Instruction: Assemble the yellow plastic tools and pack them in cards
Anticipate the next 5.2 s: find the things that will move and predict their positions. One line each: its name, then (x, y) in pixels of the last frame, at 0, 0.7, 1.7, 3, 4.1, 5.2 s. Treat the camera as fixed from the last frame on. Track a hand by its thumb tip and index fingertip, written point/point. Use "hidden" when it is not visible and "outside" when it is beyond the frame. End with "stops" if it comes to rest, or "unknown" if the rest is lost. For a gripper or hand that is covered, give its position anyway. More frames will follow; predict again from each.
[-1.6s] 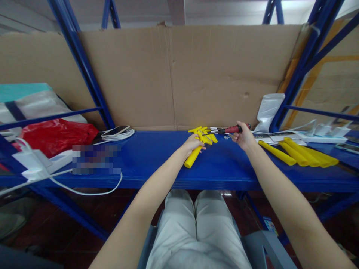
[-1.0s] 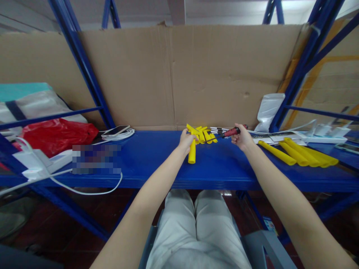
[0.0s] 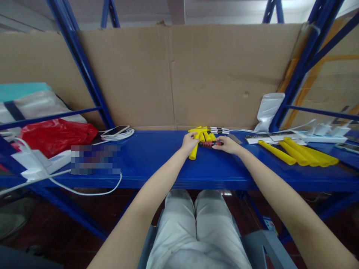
black and white packaging card: hidden (220, 129) (220, 128) (209, 122) (207, 125) (214, 123)
left hand: (199, 142)/(199, 133) (199, 143)/(200, 135) (195, 139)/(198, 134) (198, 132)/(193, 124) (196, 131)/(197, 131) (205, 143)/(198, 139)
right hand: (211, 147)/(215, 143) (218, 147)/(216, 144) (225, 134)/(223, 129) (219, 123)/(216, 124) (217, 128)/(217, 128) (221, 124)/(222, 127)

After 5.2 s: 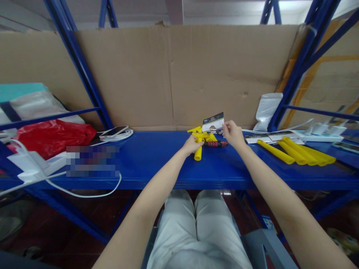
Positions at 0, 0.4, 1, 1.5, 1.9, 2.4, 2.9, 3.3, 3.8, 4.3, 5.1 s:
yellow plastic T-shaped tool: (199, 147) (194, 142) (188, 134) (186, 132) (188, 133) (194, 132) (206, 138) (209, 144) (212, 144) (216, 143) (214, 145)
black and white packaging card: (213, 123) (218, 118) (215, 119) (205, 128) (204, 128) (206, 125) (202, 129) (202, 129) (203, 128) (205, 130) (201, 134)
right hand: (220, 124)/(221, 127) (223, 122)/(224, 125) (224, 121)/(224, 122) (217, 128)/(217, 128) (215, 128)/(215, 129) (217, 127)/(217, 128) (211, 130)/(213, 131) (212, 130)/(213, 131) (211, 128)/(214, 131) (212, 128)/(216, 130) (206, 142)/(205, 138)

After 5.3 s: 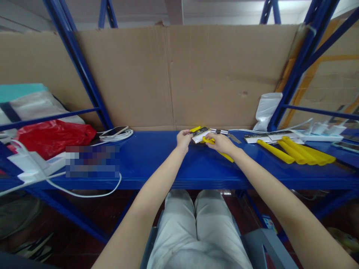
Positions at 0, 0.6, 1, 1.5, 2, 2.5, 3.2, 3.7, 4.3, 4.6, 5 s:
yellow plastic T-shaped tool: (213, 145) (214, 145) (216, 145) (249, 136) (280, 144) (276, 146) stops
black and white packaging card: (200, 134) (201, 135) (203, 135) (235, 119) (262, 133) stops
left hand: (193, 136)/(190, 131) (194, 134)/(192, 130) (196, 135)/(192, 130) (192, 134)/(192, 131) (193, 135)/(192, 131) (192, 135)/(192, 132) (194, 138)/(195, 135) (196, 147)/(198, 144) (193, 139)/(192, 132) (189, 137)/(187, 133) (188, 137)/(185, 134)
right hand: (206, 142)/(204, 139) (208, 141)/(205, 135) (209, 142)/(204, 141) (238, 130)/(233, 126) (268, 138)/(264, 138) (266, 141)/(262, 140) (244, 132)/(243, 131) (222, 136)/(218, 135) (221, 137)/(217, 137) stops

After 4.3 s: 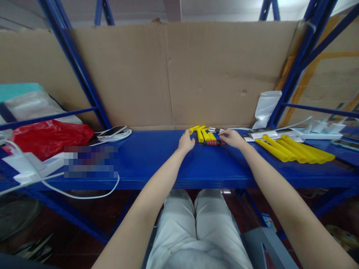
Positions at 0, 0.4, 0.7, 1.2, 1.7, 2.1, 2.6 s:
yellow plastic T-shaped tool: (194, 130) (190, 131) (189, 132) (188, 133) (194, 130) (206, 129) (211, 135)
left hand: (192, 139)/(191, 131) (189, 136)/(186, 133) (187, 137)/(184, 133) (188, 137)/(185, 134) (183, 130)/(185, 130) (196, 132)/(194, 129) (204, 143)/(201, 139)
right hand: (220, 136)/(216, 136) (220, 137)/(216, 136) (220, 137)/(216, 136) (220, 137)/(216, 136) (220, 137)/(216, 135) (224, 126)/(227, 121) (228, 125)/(227, 122)

